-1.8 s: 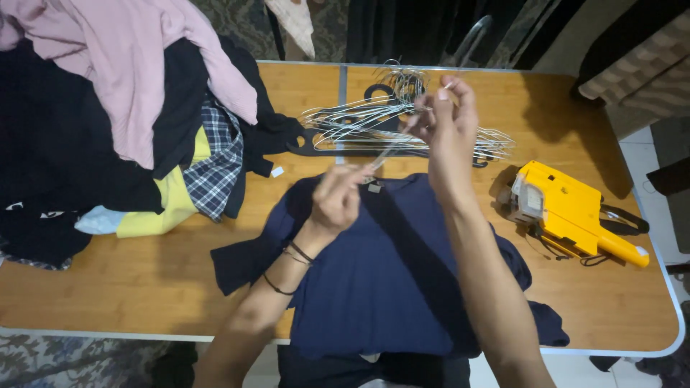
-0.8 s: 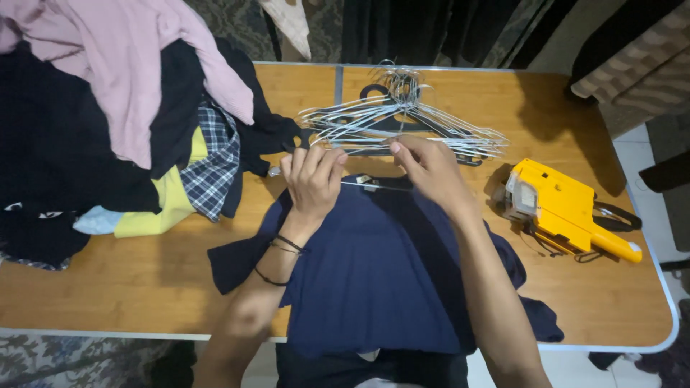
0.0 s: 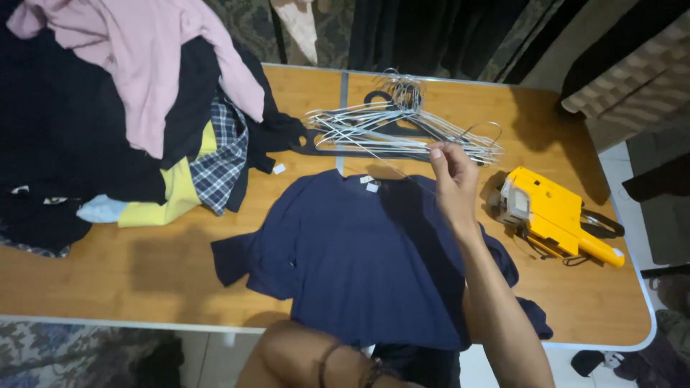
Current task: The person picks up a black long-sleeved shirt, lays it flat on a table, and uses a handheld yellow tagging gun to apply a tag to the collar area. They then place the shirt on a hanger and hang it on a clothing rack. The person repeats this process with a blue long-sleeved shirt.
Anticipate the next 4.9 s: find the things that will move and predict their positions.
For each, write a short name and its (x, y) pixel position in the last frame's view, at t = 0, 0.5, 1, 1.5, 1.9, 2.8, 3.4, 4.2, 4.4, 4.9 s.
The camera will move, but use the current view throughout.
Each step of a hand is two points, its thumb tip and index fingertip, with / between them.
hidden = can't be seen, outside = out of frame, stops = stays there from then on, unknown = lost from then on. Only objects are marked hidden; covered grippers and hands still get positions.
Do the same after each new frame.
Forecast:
wire hanger: (420, 164) (420, 169) (425, 162) (426, 96) (416, 126) (377, 147) (388, 171) (394, 177) (395, 177) (401, 177)
navy blue long-sleeved shirt: (375, 259) (375, 259) (375, 259) (375, 259) (380, 273) (374, 268) (375, 267) (376, 267) (376, 269) (381, 270)
right hand: (434, 152)/(428, 151) (436, 151)/(430, 151) (440, 148)/(433, 148) (466, 97)/(457, 98) (449, 95)/(441, 98) (419, 120)/(410, 126) (427, 154)/(422, 161) (439, 165)/(441, 182) (441, 164)/(434, 177) (445, 163)/(444, 178)

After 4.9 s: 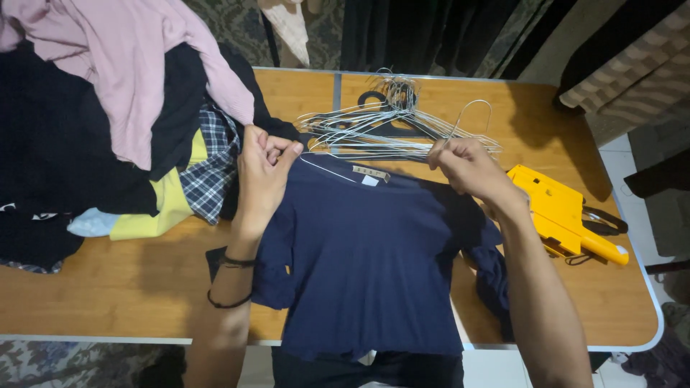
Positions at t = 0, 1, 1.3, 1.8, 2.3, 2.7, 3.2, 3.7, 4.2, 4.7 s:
wire hanger: (395, 172) (386, 168) (383, 159) (364, 137) (381, 94) outside (395, 39) outside outside hidden
navy blue long-sleeved shirt: (372, 261) (370, 262) (366, 259) (359, 253) (374, 240) (416, 119) (383, 162) (359, 114) outside hidden
left hand: (298, 143)/(269, 144) (320, 175)/(316, 170) (307, 167)/(295, 163) (271, 147)/(263, 150) (269, 121)/(252, 104) outside (261, 87)/(243, 75) (241, 60)/(233, 91) outside unknown
right hand: (437, 157)/(437, 173) (409, 148)/(400, 159) (409, 144)/(402, 135) (459, 158)/(464, 155) (512, 111)/(520, 116) outside (529, 43)/(534, 46) outside outside unknown

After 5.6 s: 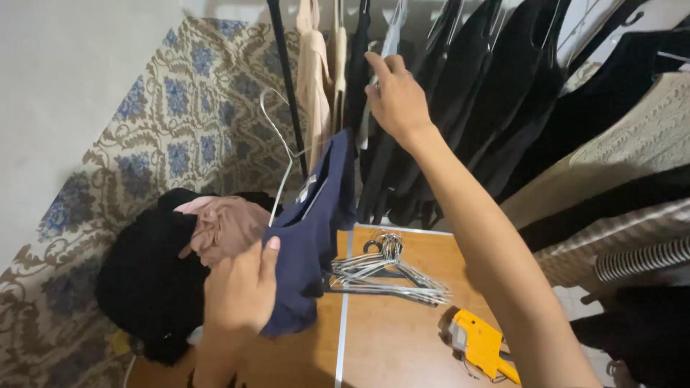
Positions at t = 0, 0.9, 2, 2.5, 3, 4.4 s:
wire hanger: (302, 178) (311, 165) (356, 31) (369, 2) (374, 4) (367, 8)
navy blue long-sleeved shirt: (307, 239) (321, 215) (353, 136) (368, 102) (363, 123) (361, 116)
bunch of black and light grey tops: (377, 102) (386, 102) (403, 106) (402, 104) stops
left hand: (275, 241)/(269, 256) (289, 227)/(286, 245) (345, 71)/(337, 88) (366, 19)/(350, 12) (364, 41)/(361, 43) (365, 51)/(362, 55)
right hand: (370, 87)/(371, 52) (386, 64)/(385, 61) (417, 69)/(415, 66) (417, 68)/(415, 65) (418, 69)/(417, 64) (402, 83)/(413, 58)

